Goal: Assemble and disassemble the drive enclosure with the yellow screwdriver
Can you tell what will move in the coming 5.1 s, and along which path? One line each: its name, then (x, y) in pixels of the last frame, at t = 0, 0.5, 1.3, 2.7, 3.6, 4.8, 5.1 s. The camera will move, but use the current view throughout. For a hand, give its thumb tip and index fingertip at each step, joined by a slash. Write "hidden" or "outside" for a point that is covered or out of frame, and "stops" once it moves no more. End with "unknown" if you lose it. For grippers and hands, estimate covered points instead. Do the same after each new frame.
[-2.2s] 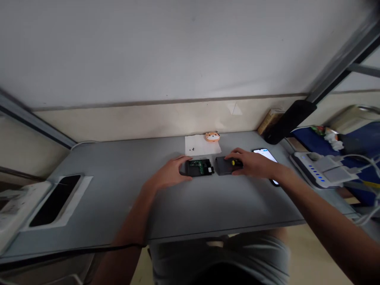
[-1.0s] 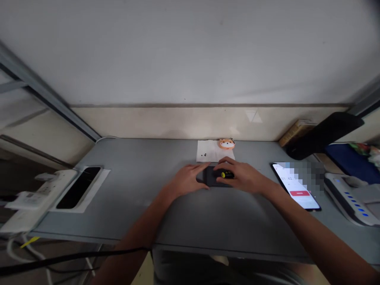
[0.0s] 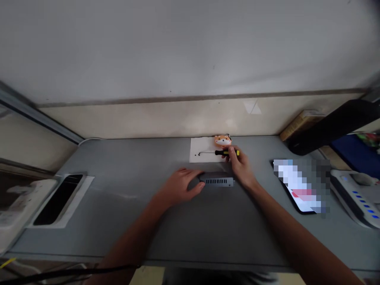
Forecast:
yellow and black screwdriver: (220, 153) (230, 152) (230, 163) (223, 154) (242, 161) (237, 155) (223, 156)
dark gray enclosure cover: (217, 180) (217, 174) (218, 174) (214, 173) (214, 176) stops
left hand: (203, 183)/(205, 175) (202, 170)/(208, 172) (202, 174)/(208, 171) (196, 176)/(202, 178) (213, 176)/(216, 175) (210, 180)/(221, 176) (199, 176)/(208, 171)
right hand: (229, 145)/(222, 150) (244, 142)/(234, 149) (239, 147)/(235, 157) (233, 147)/(224, 152) (255, 140)/(248, 152) (254, 138)/(242, 150) (232, 148)/(222, 153)

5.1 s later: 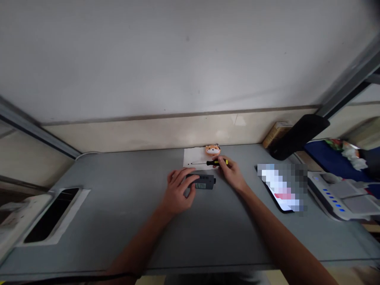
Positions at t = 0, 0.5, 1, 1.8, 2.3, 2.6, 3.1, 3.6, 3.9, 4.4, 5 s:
yellow and black screwdriver: (211, 163) (217, 160) (219, 161) (220, 163) (216, 166) (216, 165) (206, 163) (223, 163) (225, 164) stops
tiny black screw: (188, 164) (188, 164) (188, 164) (188, 164) (188, 164) (188, 164) (188, 162) (203, 171) hidden hidden hidden
tiny black screw: (191, 164) (197, 163) (199, 163) hidden hidden hidden hidden hidden hidden hidden hidden
left hand: (191, 182)/(198, 177) (193, 179)/(195, 176) (199, 188)/(200, 174) (190, 174)/(195, 183) (182, 175)/(192, 175) (183, 181)/(194, 180) (180, 177)/(193, 179) (187, 182)/(196, 178) (190, 185)/(200, 176) (193, 185)/(204, 176) (194, 185)/(204, 176)
right hand: (217, 156)/(212, 161) (226, 150)/(218, 158) (229, 149)/(221, 158) (234, 147)/(225, 158) (226, 150)/(220, 162) (227, 150)/(220, 161) (210, 161)/(207, 163) (233, 148)/(228, 158) (234, 148)/(230, 159) stops

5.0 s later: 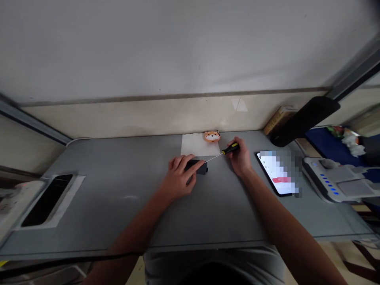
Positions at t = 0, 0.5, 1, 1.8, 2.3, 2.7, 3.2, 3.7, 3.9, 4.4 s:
yellow and black screwdriver: (225, 152) (215, 147) (225, 143) (235, 179) (234, 174) (234, 176) (232, 176) (214, 181) (215, 179) (217, 171)
enclosure base with green circuit board: (198, 169) (201, 168) (197, 168) (205, 172) (204, 172) stops
left hand: (192, 171)/(203, 162) (195, 175)/(207, 163) (187, 170)/(188, 158) (189, 163)/(191, 160) (186, 162)/(191, 153) (186, 161)/(189, 153) (189, 166)/(195, 157) (191, 166)/(194, 157) (190, 167)/(197, 167) (191, 173)/(196, 176)
right hand: (233, 135)/(233, 143) (227, 135)/(220, 143) (238, 131)/(232, 140) (230, 169)/(233, 184) (232, 162)/(231, 178) (233, 165)/(232, 180) (232, 164)/(229, 180) (212, 172)/(210, 184) (217, 168)/(211, 181) (219, 159)/(214, 173)

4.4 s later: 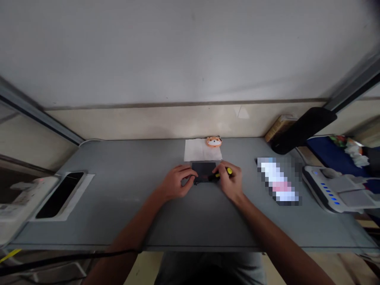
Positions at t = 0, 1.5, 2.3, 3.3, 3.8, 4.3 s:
yellow and black screwdriver: (217, 175) (221, 167) (218, 170) (228, 165) (235, 159) (236, 159)
left hand: (192, 176)/(197, 179) (198, 176)/(201, 177) (200, 178)/(202, 180) (196, 172)/(199, 176) (193, 150)/(190, 158) (191, 147)/(189, 156)
right hand: (218, 164)/(214, 176) (232, 150)/(225, 162) (225, 154)/(219, 168) (240, 149)/(231, 161) (246, 148)/(237, 155) (247, 147)/(236, 155)

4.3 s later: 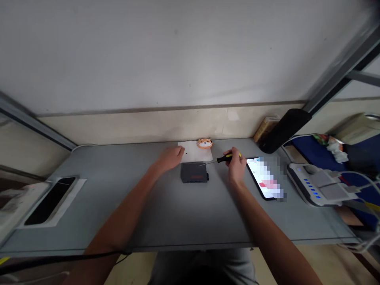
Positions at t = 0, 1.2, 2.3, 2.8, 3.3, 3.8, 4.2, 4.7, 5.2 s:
yellow and black screwdriver: (223, 159) (228, 160) (214, 167) (215, 173) (207, 180) (211, 176) (217, 171) (222, 163) (229, 160)
dark gray enclosure cover: (194, 173) (196, 173) (190, 187) (189, 186) (191, 185) (192, 184) (192, 186) (188, 183) (188, 183)
enclosure base with green circuit board: (195, 175) (196, 176) (189, 190) (188, 188) (190, 188) (192, 186) (192, 189) (186, 185) (186, 185)
left hand: (182, 149)/(181, 158) (188, 173)/(190, 165) (184, 173)/(194, 175) (182, 175)/(194, 177) (185, 174)/(195, 179) (200, 190)/(201, 184) (200, 186)/(198, 189) (186, 156)/(183, 157) (183, 156)/(182, 157)
right hand: (233, 147)/(224, 155) (238, 149)/(231, 156) (221, 153)/(215, 166) (221, 155)/(214, 172) (209, 163)/(206, 181) (215, 160)/(211, 177) (225, 154)/(216, 168) (232, 146)/(224, 159) (241, 144)/(231, 156)

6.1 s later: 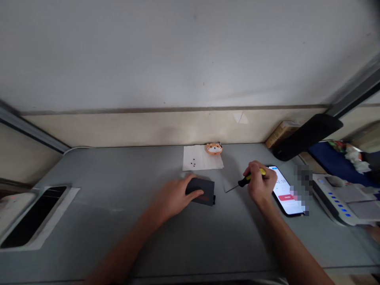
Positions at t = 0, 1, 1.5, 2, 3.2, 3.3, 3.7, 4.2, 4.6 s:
yellow and black screwdriver: (245, 181) (213, 194) (227, 185) (236, 184) (224, 186) (224, 185) (220, 184) (199, 174) (203, 170)
dark gray enclosure cover: (201, 191) (204, 189) (220, 187) (226, 185) (219, 193) (219, 193) (215, 193) (234, 185) (234, 185)
left hand: (198, 192)/(195, 182) (202, 206)/(201, 179) (198, 203)/(201, 178) (198, 203)/(201, 175) (196, 199)/(190, 186) stops
right hand: (250, 165)/(245, 179) (215, 187)/(209, 195) (241, 164)/(231, 181) (259, 169)/(240, 180) (219, 177)/(215, 185) (219, 176)/(215, 185) (216, 175)/(212, 183) (192, 161)/(199, 173) (202, 156)/(202, 168)

